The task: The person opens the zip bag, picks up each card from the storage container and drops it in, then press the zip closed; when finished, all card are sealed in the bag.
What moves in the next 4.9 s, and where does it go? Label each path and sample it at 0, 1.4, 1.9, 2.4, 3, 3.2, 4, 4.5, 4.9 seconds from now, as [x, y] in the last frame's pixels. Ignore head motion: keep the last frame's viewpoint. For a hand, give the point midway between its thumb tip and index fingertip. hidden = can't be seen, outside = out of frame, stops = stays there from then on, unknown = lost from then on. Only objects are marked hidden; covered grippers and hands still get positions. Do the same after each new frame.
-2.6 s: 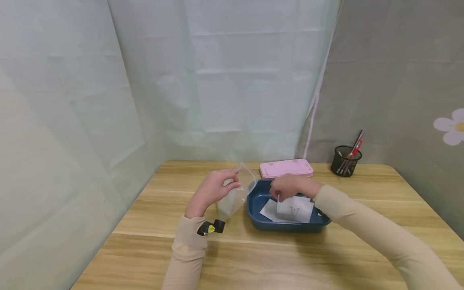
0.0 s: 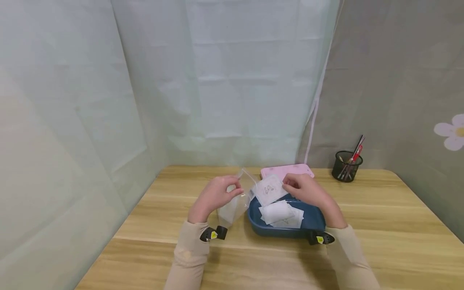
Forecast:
clear plastic zip bag: [236, 201] [237, 200] [239, 202] [243, 202] [245, 201] stops
white paper card: [269, 190] [267, 181] [266, 181] [258, 184] [251, 188] [247, 191] hidden hidden hidden
left hand: [233, 193] [237, 193] [240, 194] [242, 193] [247, 192] [246, 192] [244, 191] stops
right hand: [276, 189] [276, 181] [274, 181] [260, 189] [256, 195] [256, 196] [254, 195] [267, 179] [268, 187]

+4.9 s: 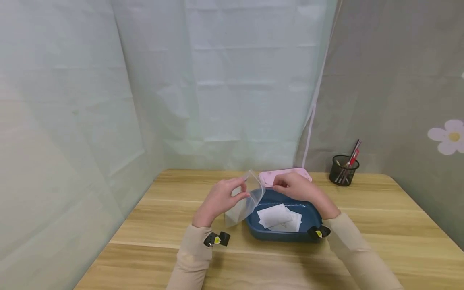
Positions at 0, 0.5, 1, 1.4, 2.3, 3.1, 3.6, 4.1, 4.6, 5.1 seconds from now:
white paper card: [275, 216] [275, 216] [275, 216] [275, 216] [272, 216] [273, 218] [274, 214] [275, 208] [280, 210] [282, 197]
right hand: [267, 190] [263, 211] [261, 218] [260, 217] [257, 215] [257, 216] [257, 212] [256, 207] [260, 201] [267, 185]

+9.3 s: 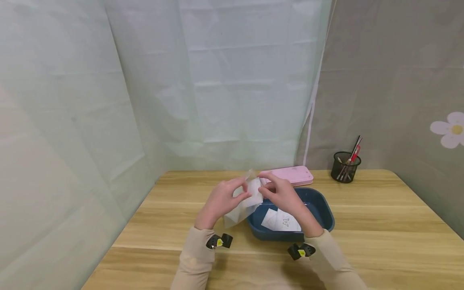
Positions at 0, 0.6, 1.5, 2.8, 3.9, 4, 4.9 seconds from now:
white paper card: [249, 193] [247, 195] [238, 209] hidden hidden hidden hidden
right hand: [250, 184] [248, 185] [248, 184] [263, 185] [268, 218] stops

